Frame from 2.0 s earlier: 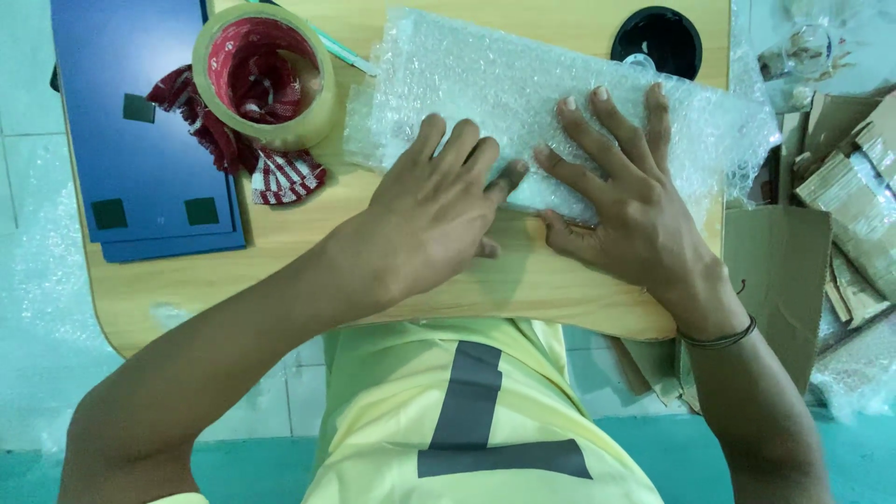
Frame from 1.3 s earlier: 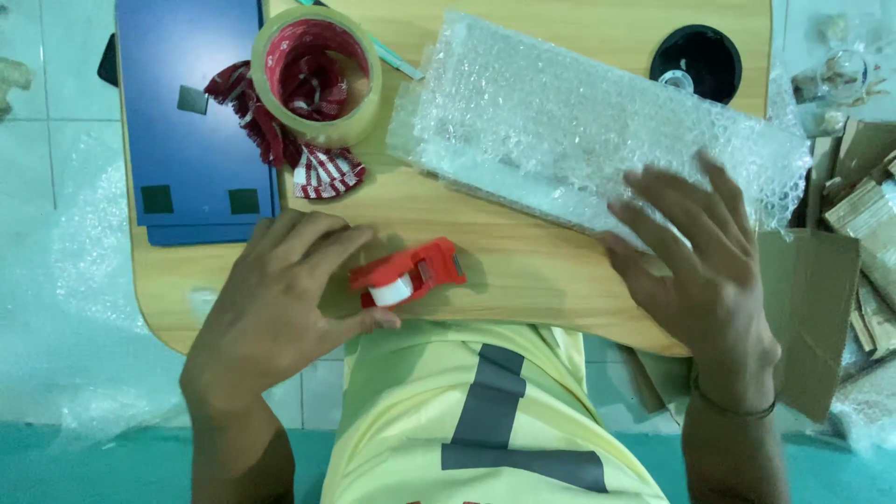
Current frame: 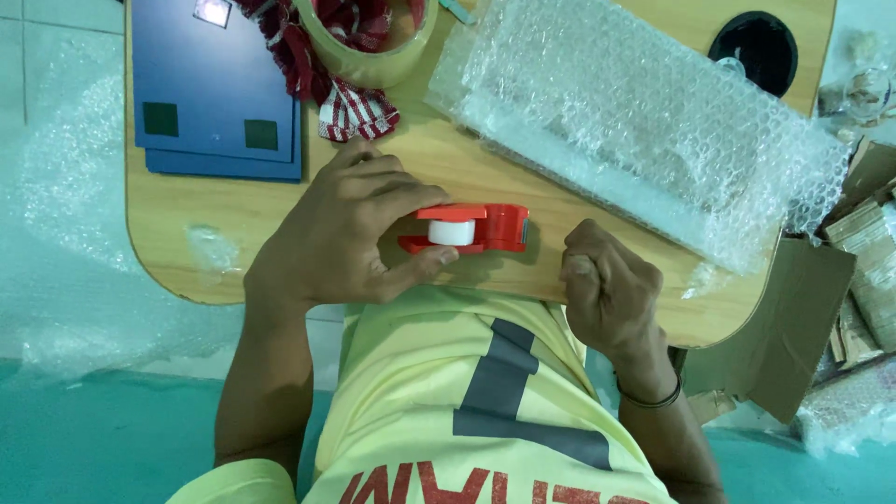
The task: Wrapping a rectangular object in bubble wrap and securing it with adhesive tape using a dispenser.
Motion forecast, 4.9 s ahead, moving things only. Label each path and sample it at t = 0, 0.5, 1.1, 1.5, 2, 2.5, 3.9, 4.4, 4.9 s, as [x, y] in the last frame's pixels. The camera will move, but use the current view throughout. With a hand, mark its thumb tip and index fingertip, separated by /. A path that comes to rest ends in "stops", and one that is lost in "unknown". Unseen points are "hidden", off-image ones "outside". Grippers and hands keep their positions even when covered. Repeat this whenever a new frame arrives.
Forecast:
left hand: [449, 264]/[444, 201] [475, 251]/[458, 194] [456, 225]/[452, 200] [450, 226]/[457, 204] [440, 221]/[454, 204] [458, 236]/[455, 200] [440, 240]/[452, 190] stops
right hand: [570, 250]/[567, 272] [551, 257]/[559, 257] [552, 283]/[563, 291] [554, 269]/[553, 266] [485, 251]/[510, 237] [488, 242]/[500, 244] [566, 256]/[578, 279] [561, 251]/[576, 268] [548, 245]/[563, 267]

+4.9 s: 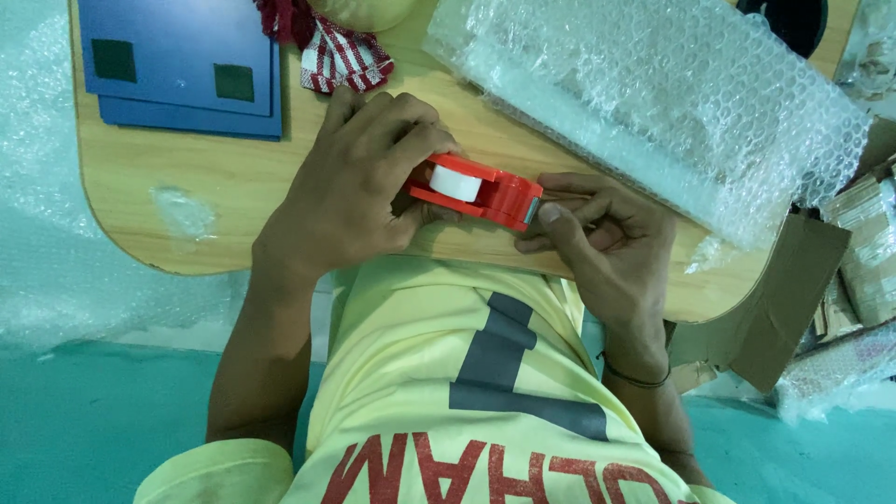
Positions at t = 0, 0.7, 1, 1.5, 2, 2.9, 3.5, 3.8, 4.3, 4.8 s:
bubble-wrapped rectangular package: [641, 87] [641, 87] [641, 87] [641, 87] [641, 87] [641, 87] [661, 72] [649, 76] [649, 70] [660, 76]
red tape dispenser: [475, 189] [473, 189] [471, 188] [475, 157] [528, 140] stops
small piece of clear tape: hidden hidden [540, 213] [603, 250] [692, 263] hidden hidden hidden hidden hidden
left hand: [433, 206]/[449, 151] [438, 201]/[445, 152] [433, 199]/[446, 149] [483, 226]/[453, 97] [685, 261]/[700, 259] [723, 244]/[766, 263] [781, 117]/[827, 120] [756, 135]/[782, 127] [723, 164]/[737, 152] [671, 199]/[712, 157]
right hand: [548, 217]/[563, 241] [542, 209]/[559, 233] [551, 205]/[562, 231] [635, 262]/[616, 271] [765, 253]/[665, 293] [722, 226]/[728, 237] [702, 192]/[730, 147] [706, 200]/[754, 147] [696, 199]/[748, 145] [706, 194]/[752, 142]

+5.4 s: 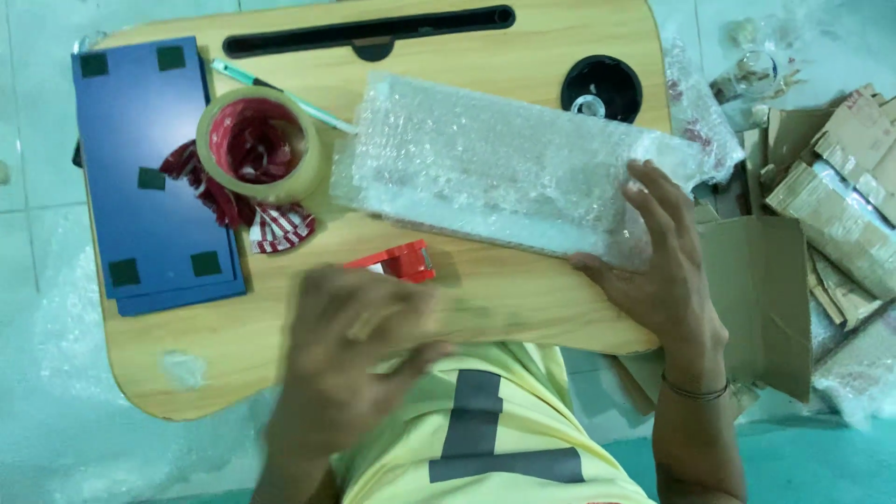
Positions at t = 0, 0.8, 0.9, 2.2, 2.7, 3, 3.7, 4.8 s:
bubble-wrapped rectangular package: [511, 171] [501, 169] [505, 169] outside [369, 135] [409, 184] [446, 181] [450, 152]
red tape dispenser: [393, 265] [347, 284] stops
left hand: [456, 348]/[433, 286] [322, 321]/[301, 255] [310, 327]/[296, 253] [214, 246]/outside [303, 231]/[249, 16] [348, 272]/[316, 99] [366, 169]/[344, 161] [358, 122]/[302, 172]
right hand: [568, 257]/[624, 187] [616, 230]/[666, 161] [622, 231]/[671, 155] outside [452, 140]/[495, 118] [478, 199]/[440, 103] [561, 142]/[507, 96] [556, 123]/[531, 109]

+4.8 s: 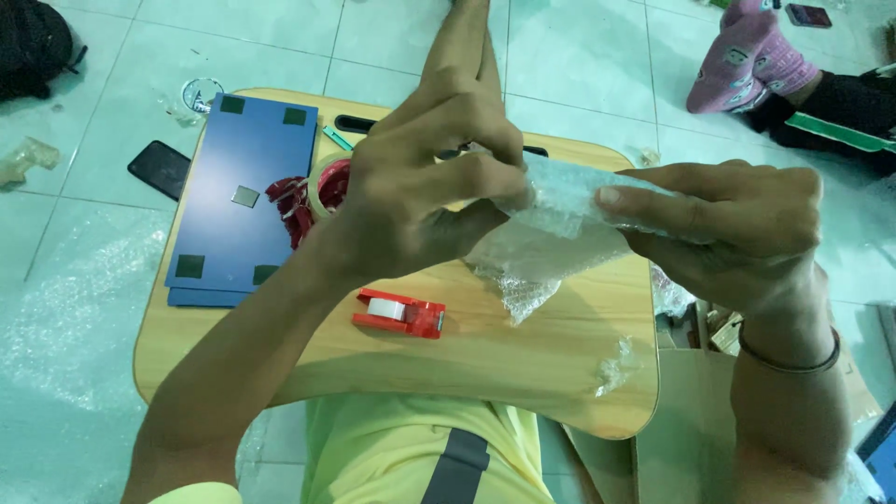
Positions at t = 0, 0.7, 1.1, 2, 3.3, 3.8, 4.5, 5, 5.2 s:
bubble-wrapped rectangular package: [560, 224] [570, 224] [569, 225] [569, 300] [534, 314] stops
red tape dispenser: [400, 312] [400, 312] [400, 312] [400, 312] [437, 271] [430, 246] [418, 235] [423, 243] [425, 248]
left hand: [538, 188]/[515, 201] [547, 264]/[527, 201] [543, 208]/[529, 194] [562, 231]/[542, 223] [422, 300]/[430, 245] [415, 272]/[428, 230] [406, 262]/[417, 211] [400, 275]/[420, 219] [405, 282]/[422, 222]
right hand: [616, 228]/[613, 213] [624, 241]/[620, 222] [628, 240]/[625, 211] [614, 216]/[622, 191] [466, 293]/[464, 249] [456, 271]/[471, 272] [489, 258]/[506, 257] [488, 264]/[512, 264] [491, 271]/[510, 269]

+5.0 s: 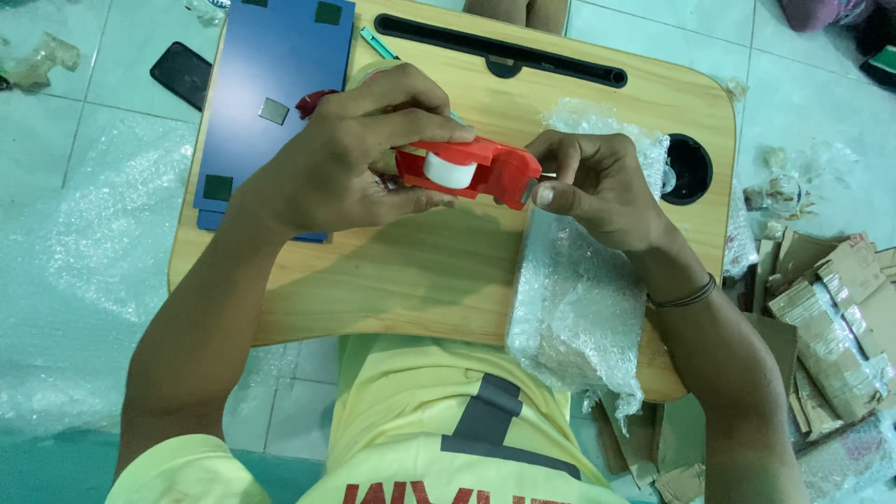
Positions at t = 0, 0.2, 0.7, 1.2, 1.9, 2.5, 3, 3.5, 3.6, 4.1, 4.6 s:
red tape dispenser: [468, 169] [470, 175] [481, 183] [487, 187] [493, 197] [498, 199] [467, 177] [446, 243] [452, 250] [477, 281] [477, 281]
small piece of clear tape: hidden hidden hidden hidden hidden [567, 217] [567, 187] [566, 185] [560, 184] [538, 242] [484, 237]
left hand: [438, 205]/[466, 138] [444, 213]/[469, 143] [447, 219]/[477, 152] [454, 222]/[482, 159] [469, 232]/[490, 169] [474, 238]/[493, 177] [446, 225]/[459, 144] [422, 279]/[444, 226] [424, 288]/[454, 233] [498, 235]/[523, 225] [483, 233]/[472, 238]
right hand: [540, 199]/[568, 200] [543, 208]/[566, 206] [549, 211]/[566, 206] [552, 212]/[571, 207] [564, 216]/[582, 209] [569, 215]/[593, 211] [586, 209]/[596, 202] [589, 205]/[582, 190] [580, 212]/[576, 195] [541, 254]/[531, 234] [581, 187]/[562, 190]

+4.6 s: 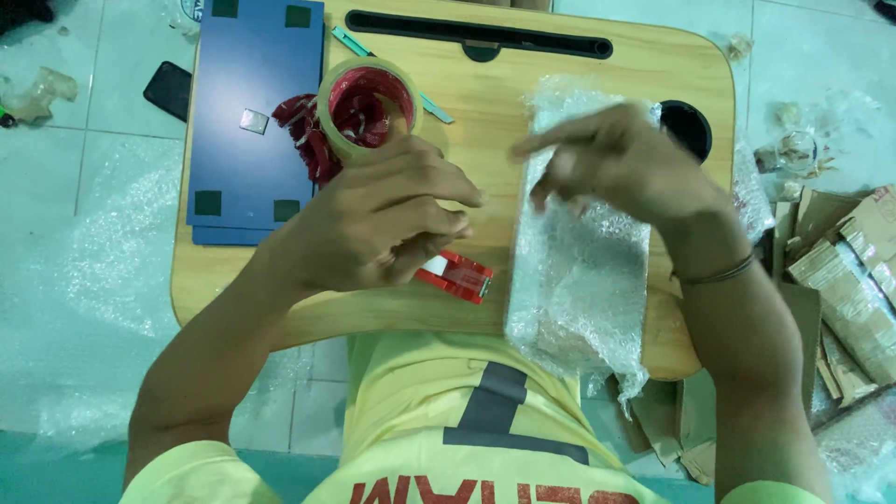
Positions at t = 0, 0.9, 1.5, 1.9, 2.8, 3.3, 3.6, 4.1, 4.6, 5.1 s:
bubble-wrapped rectangular package: [584, 232] [591, 218] [657, 228] [626, 285] [668, 298] [670, 293] [666, 292] [651, 291] [656, 287] [641, 279]
small piece of clear tape: [465, 230] [400, 172] outside [696, 113] hidden hidden hidden hidden hidden hidden
left hand: [463, 226]/[452, 232] [400, 179]/[384, 168] [537, 44]/[523, 30] [645, 126]/[636, 101] [636, 249]/[623, 255] [623, 242]/[637, 242] [625, 250]/[626, 242] [622, 244]/[638, 241] [620, 261]/[630, 235] [588, 278]/[611, 212]
right hand: [567, 166]/[548, 171] [606, 84]/[616, 88] [691, 148]/[730, 93] [677, 228]/[685, 220] [669, 238]/[660, 202] [651, 211]/[661, 189] [655, 217]/[667, 200] [665, 236]/[682, 194] [647, 215]/[660, 175] [659, 198]/[674, 175]

